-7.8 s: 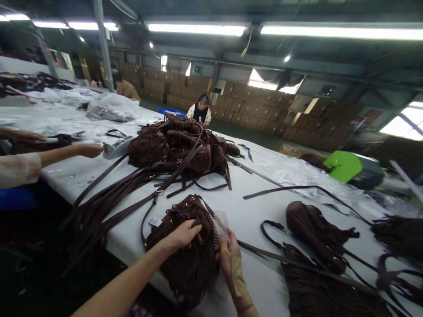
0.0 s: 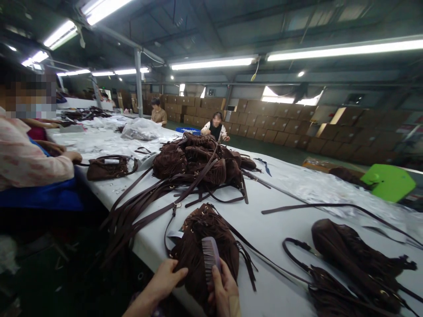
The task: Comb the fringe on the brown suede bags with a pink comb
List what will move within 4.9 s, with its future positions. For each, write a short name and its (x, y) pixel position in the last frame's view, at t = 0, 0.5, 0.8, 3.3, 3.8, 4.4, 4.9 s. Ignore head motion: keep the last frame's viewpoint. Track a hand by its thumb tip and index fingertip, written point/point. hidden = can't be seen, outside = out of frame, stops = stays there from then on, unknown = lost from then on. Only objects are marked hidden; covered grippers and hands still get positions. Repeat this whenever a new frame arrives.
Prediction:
pink comb: (211, 258) (208, 257) (208, 256) (199, 262) (245, 279) (228, 264) (227, 263)
brown suede fringed bag: (206, 251) (204, 251) (200, 254) (219, 251) (211, 240) (209, 238) (205, 240)
left hand: (190, 266)/(187, 274) (189, 268)/(189, 262) (184, 274)/(182, 277) (209, 240)/(207, 243) (199, 213)/(196, 220) (217, 260)/(209, 254) (215, 263)/(205, 273)
right hand: (215, 262)/(215, 257) (211, 259)/(213, 255) (210, 259)/(212, 255) (199, 269)/(202, 254) (244, 285)/(253, 271) (227, 265)/(237, 259) (226, 266)/(235, 258)

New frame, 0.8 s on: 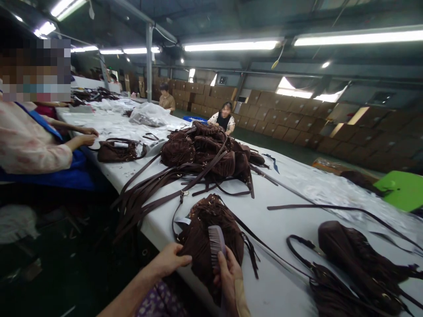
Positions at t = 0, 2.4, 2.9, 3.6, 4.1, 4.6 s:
pink comb: (217, 245) (209, 250) (254, 271) (235, 254) (235, 253) (240, 253)
brown suede fringed bag: (208, 242) (225, 241) (219, 230) (217, 228) stops
left hand: (193, 259)/(190, 261) (217, 230)/(214, 233) (209, 204)/(205, 210) (224, 249)/(216, 243) (225, 253)/(214, 260) (217, 246)/(211, 258)
right hand: (220, 248)/(220, 245) (210, 257)/(211, 243) (255, 276)/(261, 264) (235, 256)/(243, 251) (235, 256)/(241, 249) (242, 257)/(248, 250)

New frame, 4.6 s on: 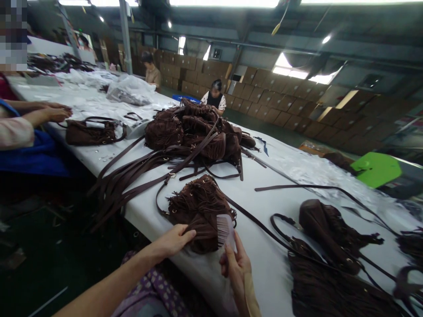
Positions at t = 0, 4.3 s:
pink comb: (225, 233) (248, 254)
brown suede fringed bag: (200, 211) (194, 199)
left hand: (201, 230)/(196, 240) (199, 194)/(198, 203)
right hand: (227, 239)/(234, 230) (241, 257)/(236, 254)

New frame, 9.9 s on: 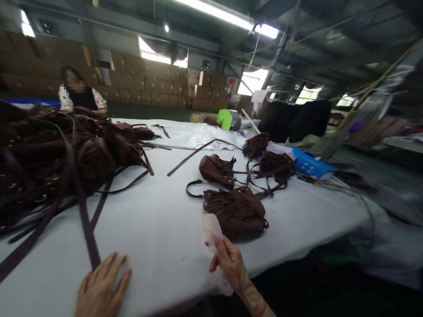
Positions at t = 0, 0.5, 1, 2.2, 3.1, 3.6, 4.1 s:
pink comb: (214, 238) (233, 221) (249, 207) (169, 216) (129, 245) (134, 242) (136, 243)
brown suede fringed bag: (235, 213) (235, 213) (214, 217) (123, 308) (117, 293) (118, 270) (117, 265)
left hand: (124, 272)/(124, 255) (122, 273)/(123, 257) (121, 270)/(123, 257) (97, 265)/(98, 255) (67, 267)/(75, 265) (105, 258)/(88, 272) (113, 271)/(102, 260)

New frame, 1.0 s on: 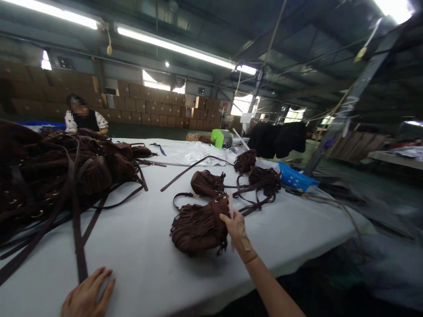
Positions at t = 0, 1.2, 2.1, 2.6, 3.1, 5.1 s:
pink comb: (231, 216) (158, 223) (118, 254) (123, 252) (125, 253) (90, 250)
brown suede fringed bag: (200, 227) (107, 315) (101, 306) (105, 282) (104, 278) (89, 297)
left hand: (108, 283)/(111, 272) (89, 266)/(90, 261) (58, 276)/(65, 274) (95, 266)/(76, 283) (100, 282)/(91, 272) (107, 261)/(105, 240)
right hand: (219, 209)/(220, 206) (142, 227)/(149, 218) (113, 258)/(119, 258) (124, 264)/(124, 254) (127, 262)/(128, 250) (87, 248)/(81, 237)

